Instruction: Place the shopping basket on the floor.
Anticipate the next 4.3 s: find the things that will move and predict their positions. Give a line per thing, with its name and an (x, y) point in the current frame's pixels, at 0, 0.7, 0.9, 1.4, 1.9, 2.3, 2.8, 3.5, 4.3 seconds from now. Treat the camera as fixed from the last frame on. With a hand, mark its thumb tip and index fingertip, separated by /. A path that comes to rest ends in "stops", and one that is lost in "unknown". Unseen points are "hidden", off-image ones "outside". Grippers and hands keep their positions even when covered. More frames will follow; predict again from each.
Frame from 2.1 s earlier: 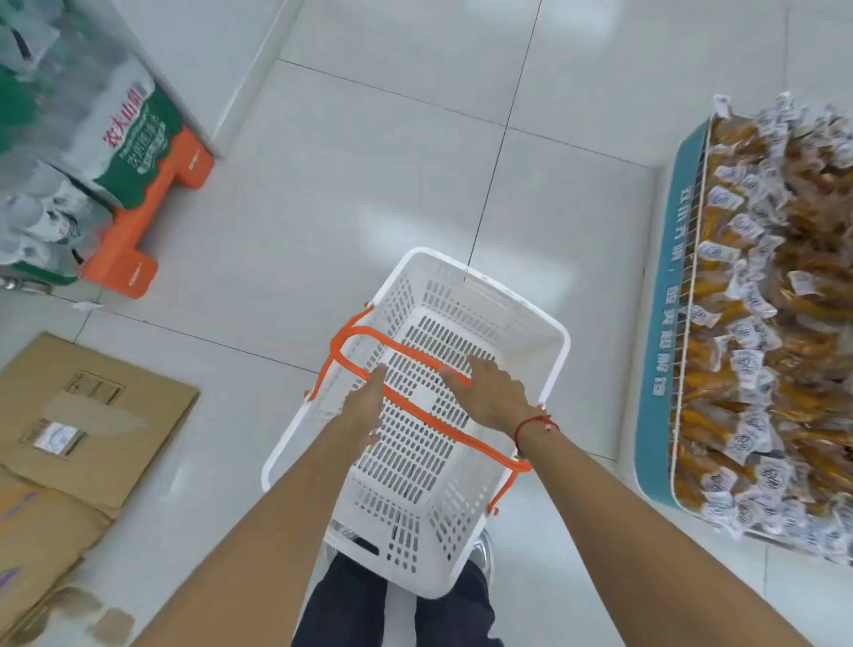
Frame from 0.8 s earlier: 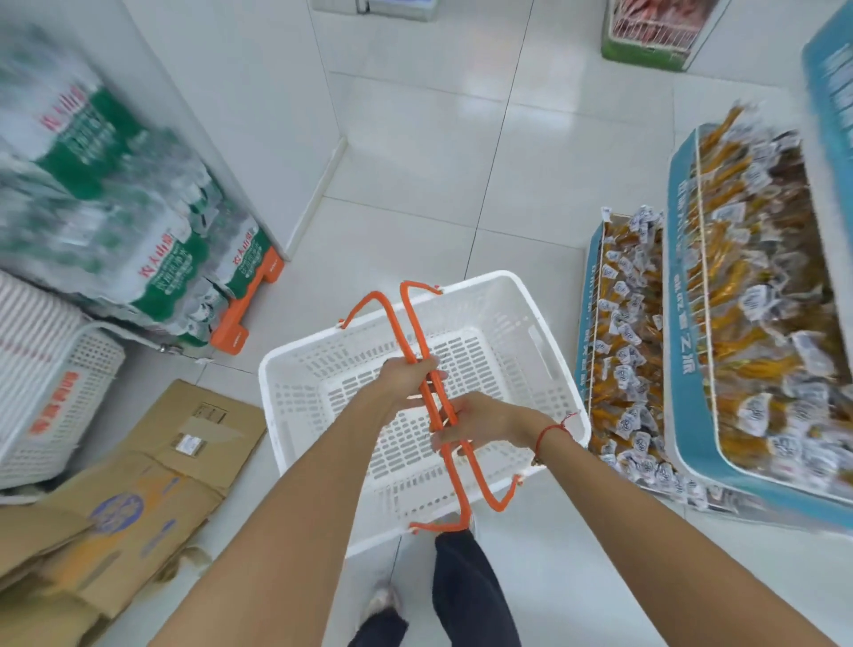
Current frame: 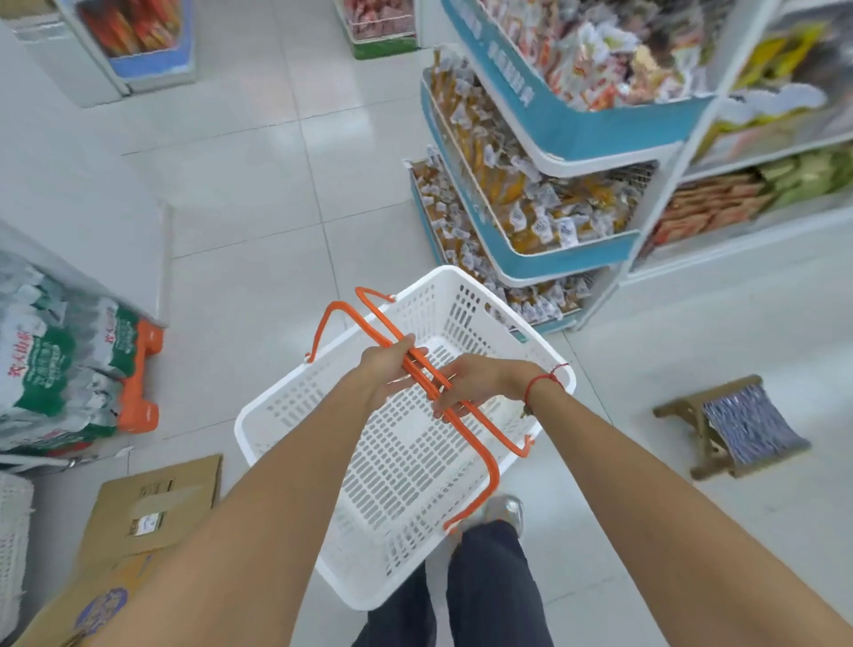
white shopping basket with orange handles: (407, 430) (841, 436) outside outside outside outside outside (847, 260) (778, 295)
left hand: (413, 339)/(424, 355) (678, 342)/(676, 351) (754, 325)/(759, 335) outside outside outside outside (743, 292)/(722, 292) (700, 307)/(680, 303)
right hand: (432, 411)/(434, 409) (702, 417)/(710, 420) (777, 398)/(793, 399) outside outside outside outside (843, 275)/(844, 278) (774, 303)/(778, 304)

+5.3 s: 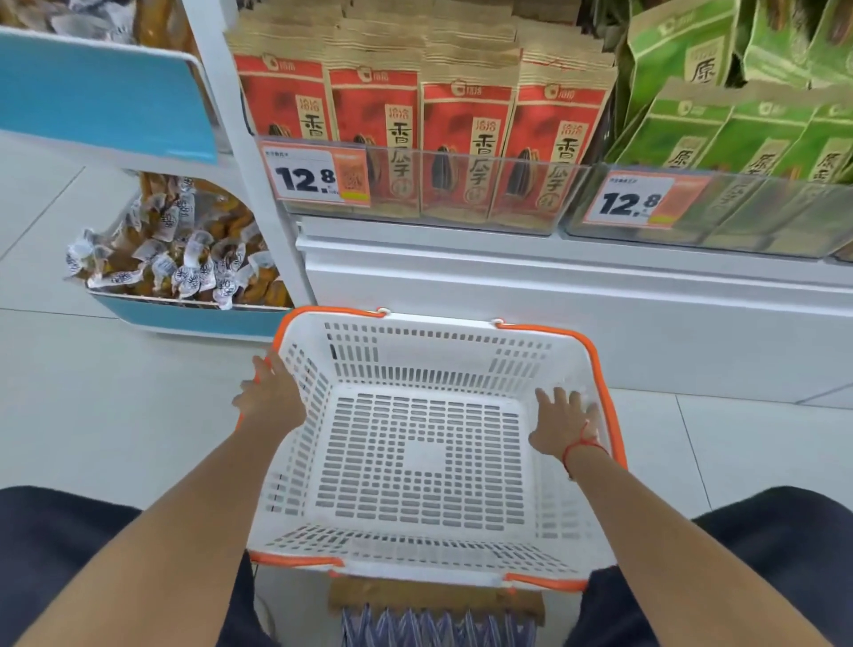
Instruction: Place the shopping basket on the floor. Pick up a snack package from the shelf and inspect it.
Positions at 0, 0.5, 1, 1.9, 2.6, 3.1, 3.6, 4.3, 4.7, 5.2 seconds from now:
white shopping basket with orange handles: (429, 450) (389, 346) stops
red sunflower seed packet: (295, 127) (295, 127) (295, 127) (295, 127) (295, 127) (293, 120) (280, 89) (324, 180) (360, 295) (348, 282)
left hand: (288, 400)/(263, 348) (289, 395)/(280, 333) (307, 388)/(286, 333) (325, 152)/(328, 155) (304, 65)/(283, 32) (263, 65)/outside (233, 10)/outside (274, 91)/(287, 93) (338, 273)/(304, 256) (309, 225)/(360, 225)
right hand: (538, 423)/(542, 381) (549, 405)/(586, 359) (517, 402)/(525, 349) (401, 191)/(381, 180) (349, 81)/(343, 35) (324, 52)/(323, 31) outside/(279, 5) (342, 168)/(340, 133) (366, 281)/(363, 264) (348, 271)/(329, 237)

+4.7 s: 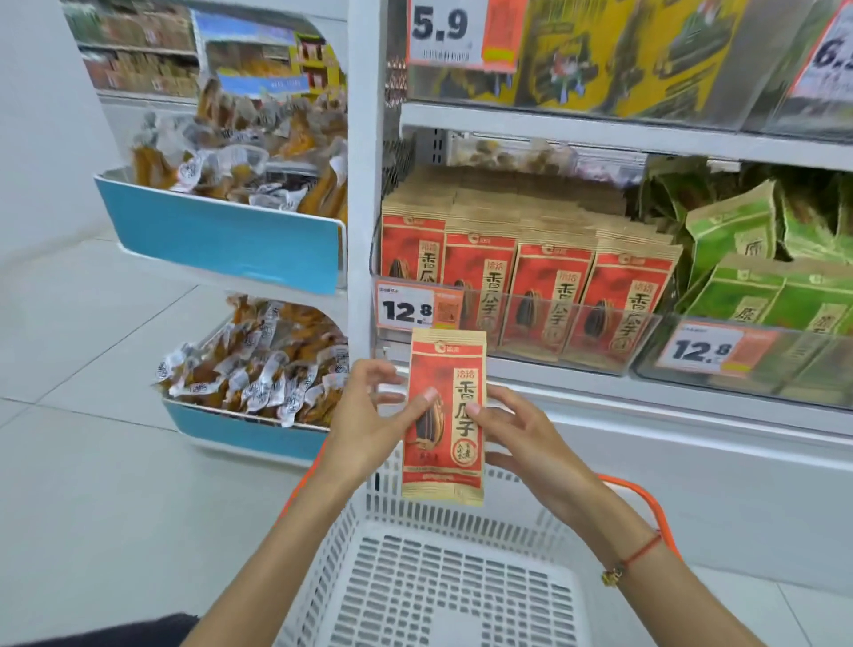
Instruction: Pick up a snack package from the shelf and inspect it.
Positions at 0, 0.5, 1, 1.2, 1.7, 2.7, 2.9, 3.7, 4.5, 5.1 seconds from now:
red sunflower seed packet: (445, 416) (440, 400) (414, 393) (421, 381) (434, 338) (402, 219) (406, 249) (401, 264) (401, 263) (407, 269)
red sunflower seed packet: hidden hidden hidden hidden hidden hidden hidden (413, 216) (422, 154) (479, 141)
left hand: (435, 391)/(400, 374) (421, 345)/(456, 350) (379, 352)/(428, 361) (379, 346)/(432, 347) (436, 326)/(429, 313) (388, 214)/(386, 211) (394, 242)/(383, 252) (390, 222)/(391, 220) (386, 205)/(383, 219) (376, 235)/(394, 221)
right hand: (462, 400)/(456, 385) (450, 389)/(434, 357) (450, 408)/(446, 364) (460, 391)/(454, 352) (433, 364)/(421, 345) (420, 217)/(437, 209) (434, 212)/(438, 188) (430, 182)/(427, 187) (442, 103)/(440, 105) (523, 116)/(520, 107)

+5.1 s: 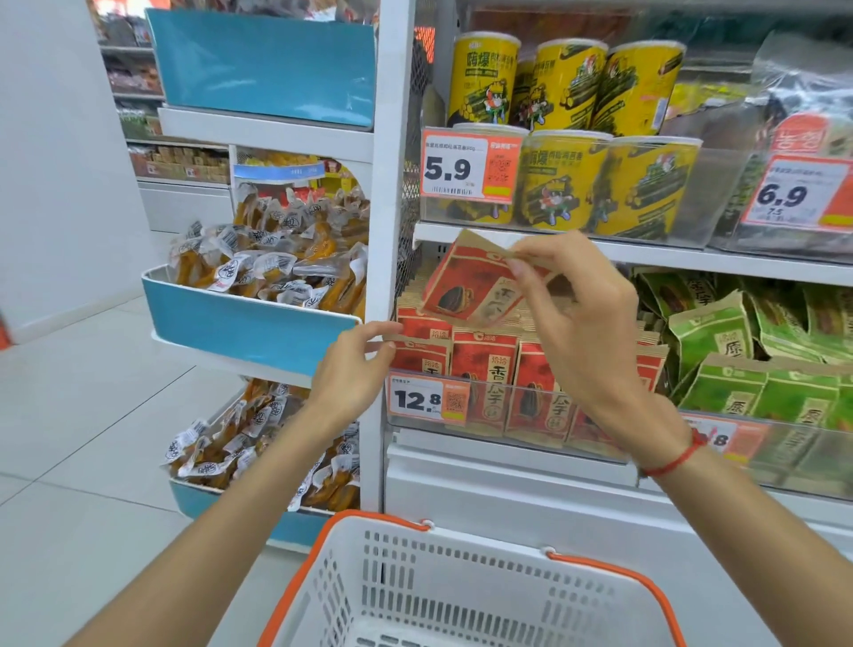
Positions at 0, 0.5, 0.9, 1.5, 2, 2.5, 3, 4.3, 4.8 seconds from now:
red sunflower seed packet: (482, 283) (443, 427) (431, 396) (453, 417) (453, 484) (446, 509) (460, 513) (464, 255) (426, 293)
left hand: (391, 336)/(407, 323) (447, 376)/(455, 387) (412, 357)/(419, 362) (438, 381)/(412, 383) (452, 436)/(461, 446) (410, 476)/(449, 481) (451, 481)/(464, 489) (393, 335)/(399, 334) (391, 341)/(398, 340)
right hand: (518, 260)/(515, 251) (470, 350)/(466, 348) (450, 414)/(452, 375) (467, 457)/(469, 401) (452, 483)/(448, 439) (473, 502)/(475, 467) (467, 485)/(466, 482) (471, 276)/(476, 249) (438, 296)/(439, 291)

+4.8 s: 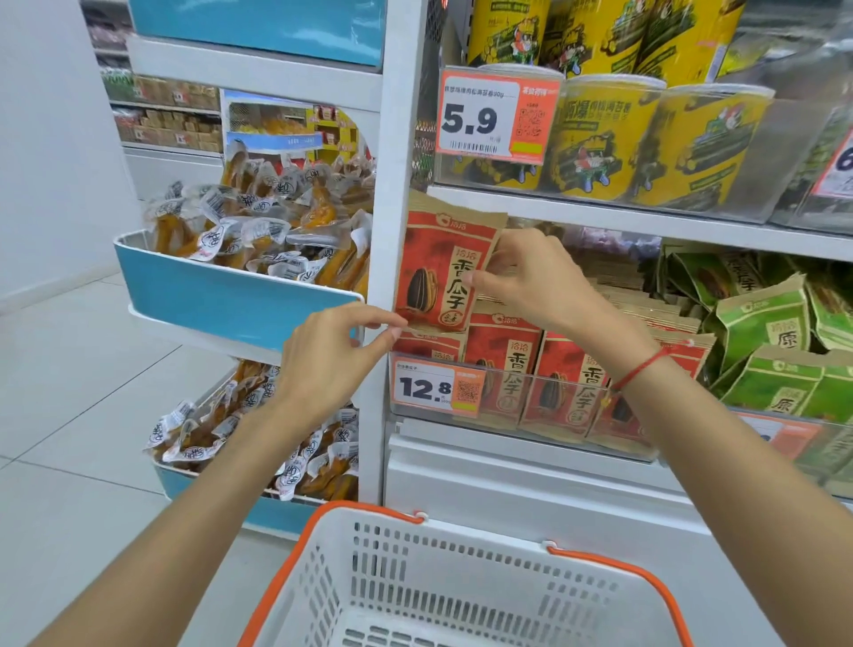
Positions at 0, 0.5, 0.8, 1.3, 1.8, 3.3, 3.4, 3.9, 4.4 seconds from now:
red sunflower seed packet: (443, 267) (422, 288) (432, 294) (431, 309) (438, 311) hidden hidden hidden hidden
red sunflower seed packet: hidden hidden hidden hidden (440, 289) (482, 307) (485, 319) (493, 390) (471, 390)
left hand: (399, 322)/(407, 321) (400, 282)/(386, 250) (410, 281)/(402, 269) (419, 283)/(416, 282) (427, 294)/(418, 305) (465, 327)/(469, 281) (482, 337)/(481, 297) (490, 388)/(491, 353) (457, 366)/(465, 356)
right hand: (455, 271)/(456, 265) (435, 288)/(444, 282) (443, 290)/(467, 286) (432, 298)/(439, 293) (449, 256)/(463, 283) (538, 312)/(527, 292) (527, 312)/(533, 266) (512, 369)/(531, 330) (508, 446)/(496, 389)

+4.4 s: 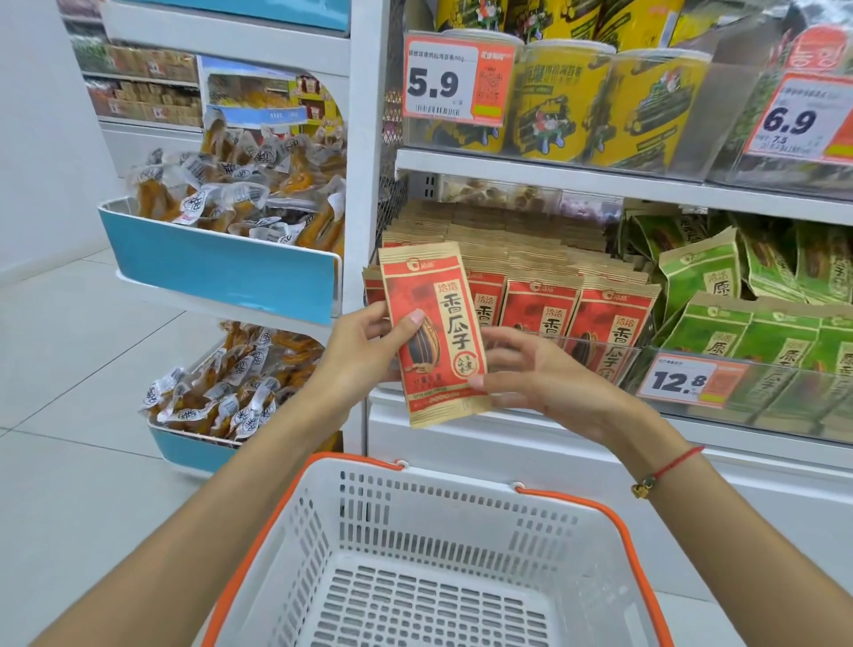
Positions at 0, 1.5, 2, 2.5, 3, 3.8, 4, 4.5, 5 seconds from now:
red sunflower seed packet: (435, 334) (395, 342) (412, 246) (388, 150) (402, 253) (406, 255) (407, 260) hidden hidden
left hand: (421, 311)/(429, 303) (346, 257)/(406, 293) (422, 212)/(415, 198) (362, 141)/(358, 116) (392, 242)/(388, 232) (403, 243)/(366, 278) (394, 243)/(368, 285) (392, 238)/(384, 259) (402, 240)/(368, 200)
right hand: (466, 380)/(459, 334) (417, 351)/(406, 327) (424, 275)/(423, 249) (416, 182)/(419, 148) (413, 226)/(415, 228) (425, 225)/(422, 227) (428, 243)/(428, 232) (416, 212)/(417, 215) (449, 206)/(443, 200)

